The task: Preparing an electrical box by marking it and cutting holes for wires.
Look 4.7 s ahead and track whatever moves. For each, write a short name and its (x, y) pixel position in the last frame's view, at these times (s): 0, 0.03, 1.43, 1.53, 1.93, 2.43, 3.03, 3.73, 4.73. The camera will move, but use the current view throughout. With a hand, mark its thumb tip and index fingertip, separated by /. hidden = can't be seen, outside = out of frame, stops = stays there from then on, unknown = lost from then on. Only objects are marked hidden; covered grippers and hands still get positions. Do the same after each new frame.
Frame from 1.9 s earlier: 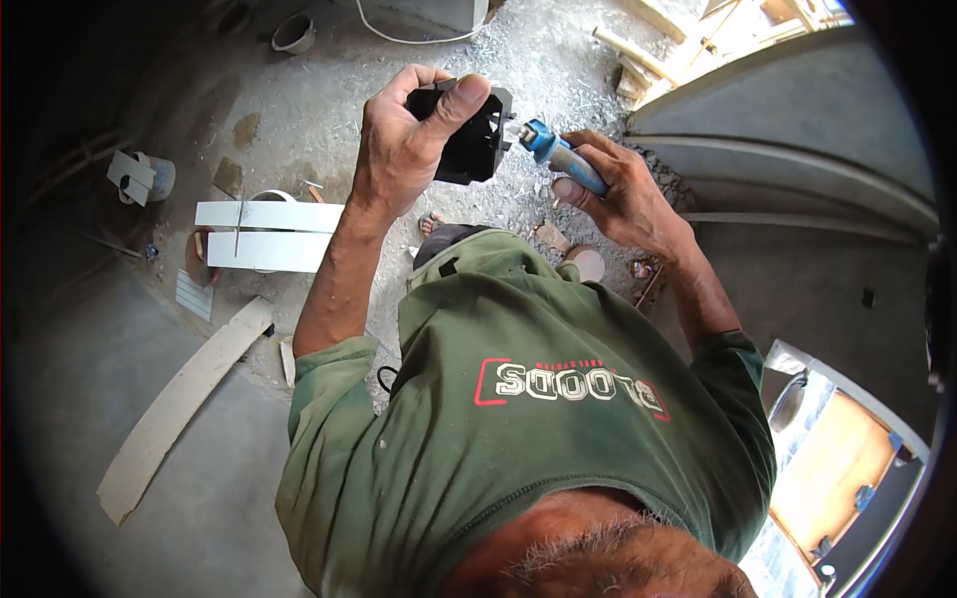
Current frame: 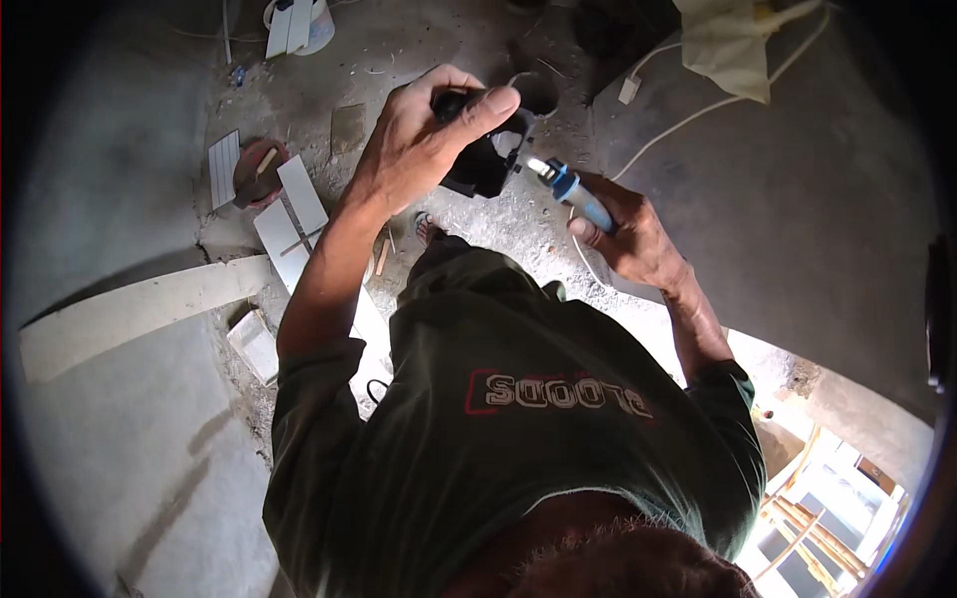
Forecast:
black plastic electrical box: (481, 147) (478, 123) (297, 3) (276, 22) (214, 106) (194, 152) (236, 97) (231, 84) (264, 88)
blue and grey cutting pliers: (570, 190) (568, 166) outside (343, 4) (281, 51) (247, 73) (267, 58) (284, 38) (299, 54)
left hand: (508, 101)/(495, 110) (507, 78)/(487, 91) outside/(284, 2) outside/(263, 21) (170, 98)/(207, 100) (140, 169)/(175, 153) (194, 84)/(211, 121) (182, 78)/(202, 107) (225, 57)/(229, 103)
right hand: (574, 227)/(568, 187) (570, 203)/(565, 162) (378, 0)/outside (359, 13)/(350, 3) (302, 54)/(294, 38) (265, 59)/(259, 60) (289, 48)/(275, 52) (303, 28)/(298, 38) (323, 40)/(307, 46)

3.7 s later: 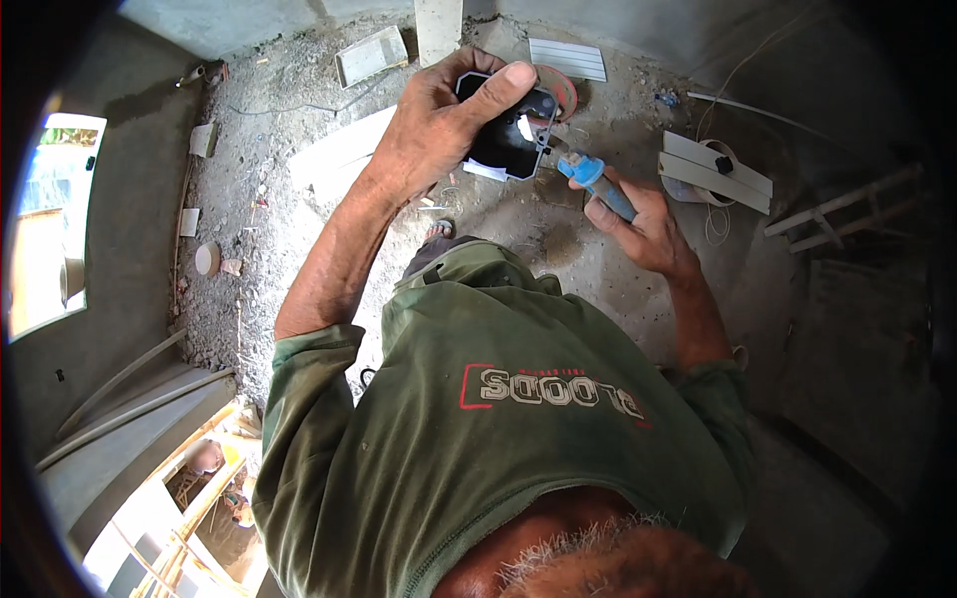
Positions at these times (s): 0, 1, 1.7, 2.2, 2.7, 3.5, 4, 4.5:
black plastic electrical box: (505, 127) (477, 170) (462, 167) (448, 124) (369, 95) (345, 140) (396, 149) (395, 145)
blue and grey cutting pliers: (592, 178) (549, 197) (543, 215) (557, 193) (484, 139) (422, 127) (411, 132) (412, 145)
left hand: (519, 70)/(510, 82) (517, 132)/(492, 118) (441, 146)/(506, 95) (464, 113)/(447, 66) (351, 59)/(374, 55) (338, 125)/(366, 122) (388, 139)/(406, 138) (388, 136)/(405, 138)
right hand: (592, 203)/(590, 192) (554, 227)/(560, 205) (553, 255)/(554, 261) (575, 214)/(560, 231) (483, 160)/(494, 158) (441, 124)/(443, 113) (426, 125)/(427, 115) (431, 144)/(438, 138)

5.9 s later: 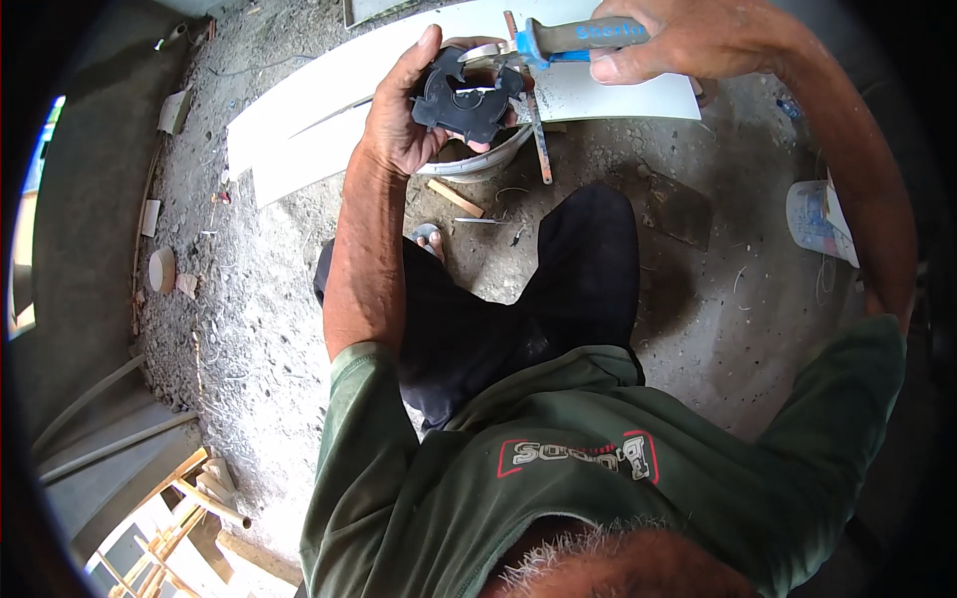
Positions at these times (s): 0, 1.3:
right hand: (609, 83)/(622, 76) (588, 77)/(576, 55)

